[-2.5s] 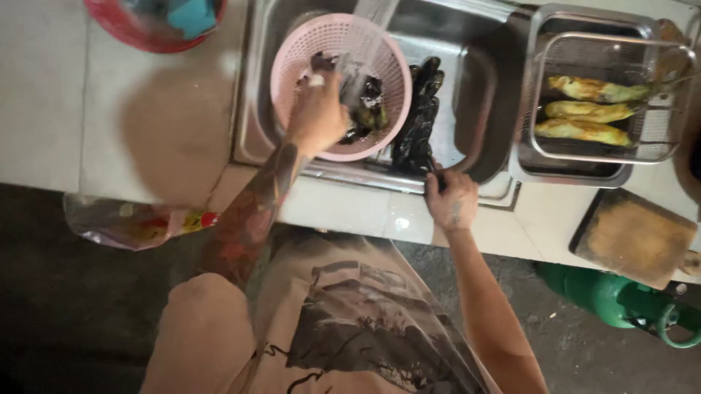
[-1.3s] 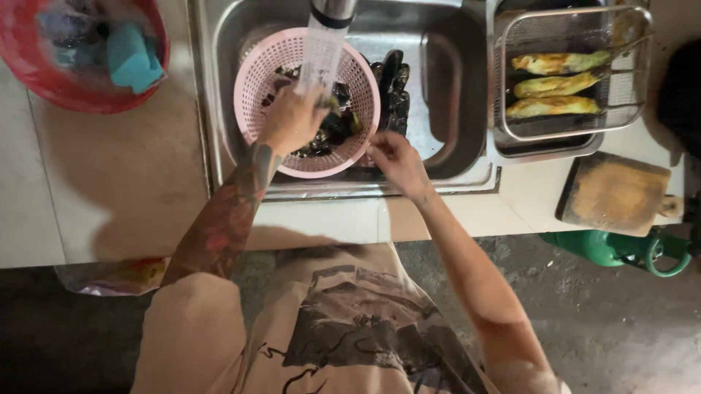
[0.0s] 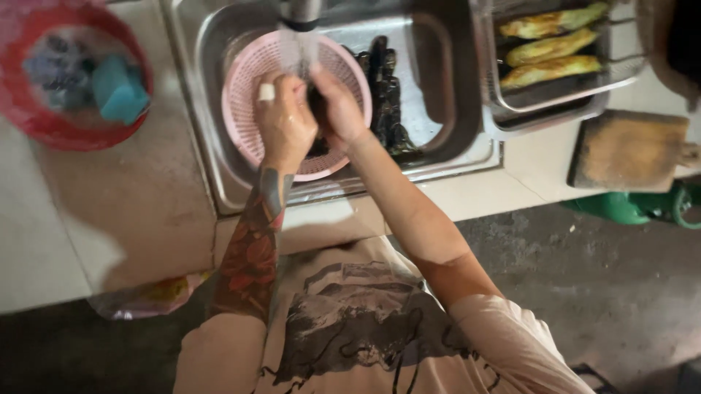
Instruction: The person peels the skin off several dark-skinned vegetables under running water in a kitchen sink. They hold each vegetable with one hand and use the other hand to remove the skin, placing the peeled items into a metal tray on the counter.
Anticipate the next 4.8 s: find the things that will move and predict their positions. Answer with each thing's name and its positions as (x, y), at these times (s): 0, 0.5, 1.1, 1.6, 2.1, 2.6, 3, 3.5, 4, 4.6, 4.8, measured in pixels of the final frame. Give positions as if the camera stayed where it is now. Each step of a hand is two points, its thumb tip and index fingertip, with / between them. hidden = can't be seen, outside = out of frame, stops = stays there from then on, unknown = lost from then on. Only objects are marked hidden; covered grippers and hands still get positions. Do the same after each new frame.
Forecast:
charred eggplant with a green stem: (317, 104) (318, 82) (315, 90) (320, 86) (318, 87) (325, 89) (322, 85) (329, 87) (330, 95) (330, 93) (322, 89)
left hand: (298, 83)/(298, 88) (299, 75)/(297, 78) (287, 86)/(290, 76) (322, 79)/(311, 65) (306, 74)/(302, 68) (317, 70)/(303, 64) (308, 71)/(296, 55) (287, 84)/(261, 41) (319, 82)/(316, 82) (324, 79)/(316, 83) (331, 87)/(298, 58)
right hand: (313, 66)/(299, 64) (319, 40)/(306, 39) (322, 51)/(309, 44) (332, 54)/(306, 56) (318, 55)/(298, 58) (316, 51)/(297, 53) (320, 53)/(301, 60) (337, 59)/(336, 68) (326, 63)/(335, 79) (321, 59)/(329, 68) (316, 60)/(327, 63)

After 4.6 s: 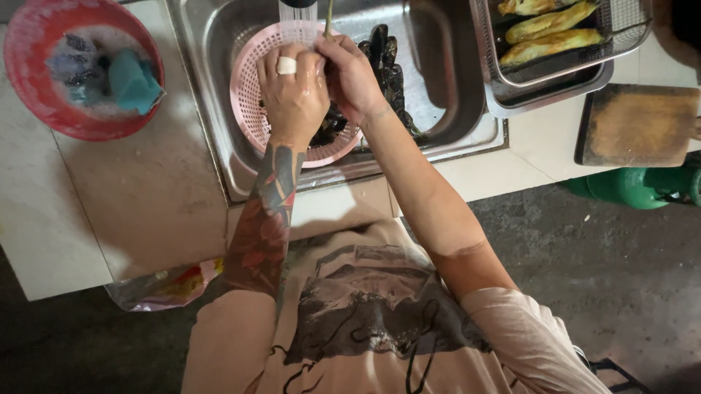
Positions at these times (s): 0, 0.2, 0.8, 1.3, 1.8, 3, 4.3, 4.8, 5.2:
left hand: (320, 57)/(313, 62) (330, 69)/(296, 41) (316, 62)/(311, 39) (315, 69)/(305, 50) (314, 65)/(317, 64) (314, 53)/(306, 52) (320, 65)/(314, 56) (300, 66)/(303, 66) (306, 73)/(307, 69)
right hand: (317, 39)/(326, 48) (313, 40)/(323, 43) (320, 36)/(303, 40) (323, 46)/(318, 55) (321, 41)/(322, 54) (312, 29)/(301, 46) (333, 32)/(334, 50) (319, 32)/(321, 48) (317, 34)/(322, 49)

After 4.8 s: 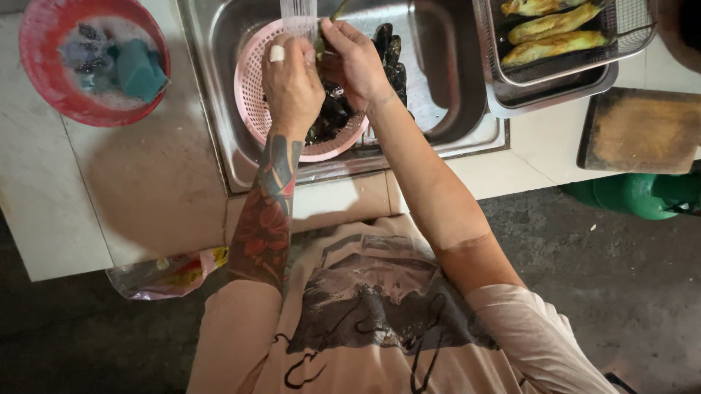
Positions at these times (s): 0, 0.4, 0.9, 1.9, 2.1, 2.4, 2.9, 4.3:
charred eggplant with a green stem: (322, 57) (325, 62) (320, 56) (331, 53) (327, 50) (322, 47) (328, 47) (319, 33)
left hand: (304, 56)/(306, 55) (310, 64)/(310, 59) (296, 62)/(299, 63) (324, 35)/(317, 26) (316, 41)/(305, 26) (295, 48)/(287, 28) (320, 38)/(316, 28) (282, 59)/(286, 50)
right hand: (323, 22)/(325, 39) (321, 25)/(326, 40) (328, 15)/(330, 31) (329, 13)/(337, 28) (322, 19)/(331, 33) (331, 12)/(340, 26) (329, 13)/(336, 28) outside/(346, 8)

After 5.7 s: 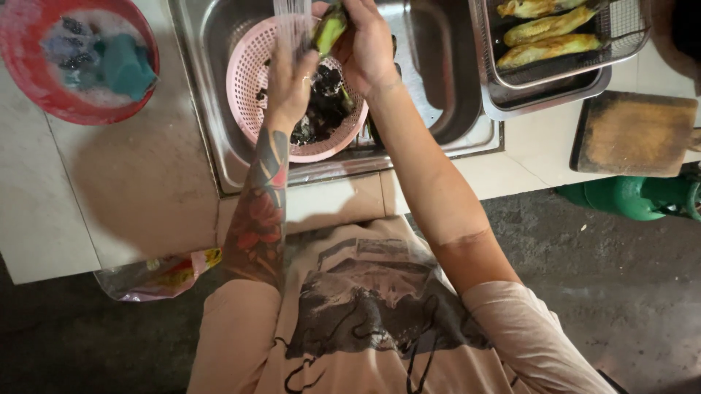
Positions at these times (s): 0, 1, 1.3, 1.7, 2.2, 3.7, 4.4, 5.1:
charred eggplant with a green stem: (326, 35) (318, 38) (320, 38) (322, 38) (321, 35) (319, 52) (320, 42) (320, 43)
left hand: (311, 49)/(308, 25) (300, 39)/(302, 41) (306, 40)/(300, 33) (302, 40)/(302, 35) (299, 42)/(299, 46) (309, 50)/(306, 35) (312, 56)/(302, 49) (308, 57)/(307, 59)
right hand: outside (319, 8)/(292, 17) (321, 9)/(296, 19) (321, 8)/(298, 16) (326, 3)/(297, 13) (318, 24)/(300, 25) (322, 17)/(304, 23) (321, 26)/(317, 31)

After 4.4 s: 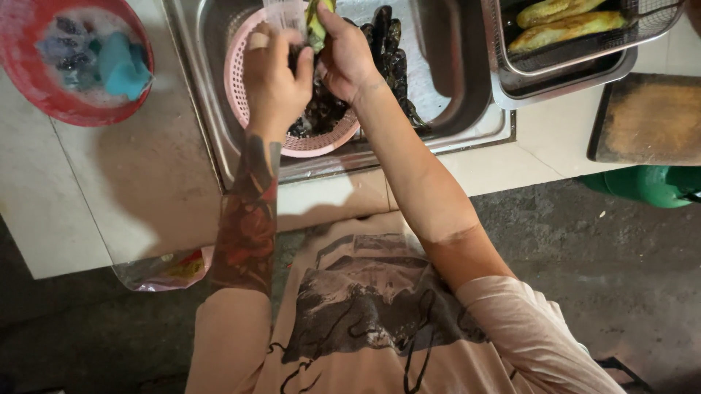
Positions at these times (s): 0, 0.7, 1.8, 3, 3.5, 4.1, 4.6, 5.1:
left hand: (307, 49)/(296, 43) (303, 51)/(302, 53) (291, 46)/(289, 44) (291, 50)/(287, 34) (291, 45)/(268, 12) (284, 49)/(267, 21) (263, 35)/(273, 42) (313, 54)/(296, 27)
right hand: (317, 5)/(298, 13) (317, 15)/(313, 21) (319, 13)/(309, 18) (317, 9)/(307, 13) (322, 6)/(304, 14) (326, 8)/(304, 13) (338, 9)/(318, 5) outside/(335, 2)

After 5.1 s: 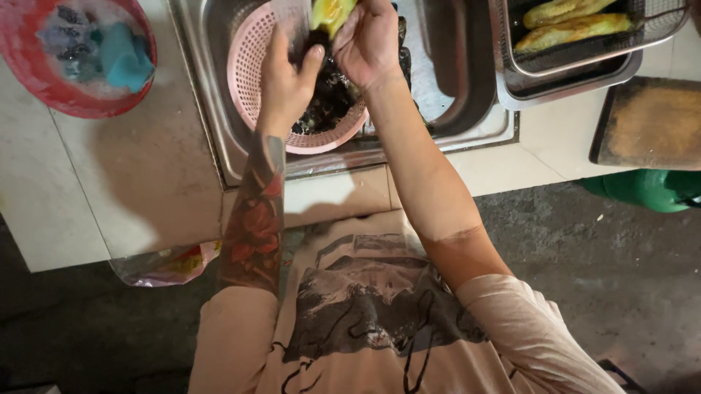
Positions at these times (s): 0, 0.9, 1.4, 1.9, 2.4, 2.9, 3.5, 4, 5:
charred eggplant with a green stem: (328, 19) (319, 18) (321, 19) (322, 19) (324, 21) (303, 27) (307, 49) (285, 19) (321, 44)
left hand: (318, 48)/(302, 20) (304, 36)/(299, 30) (310, 41)/(304, 32) (297, 45)/(295, 33) (298, 46)/(290, 30) (240, 49)/(247, 50) (302, 15)/(300, 4) (296, 13)/outside (307, 50)/(295, 40)
right hand: outside outside outside outside outside outside (298, 65)/(307, 69) (315, 61)/(317, 19) (326, 5)/(304, 13)

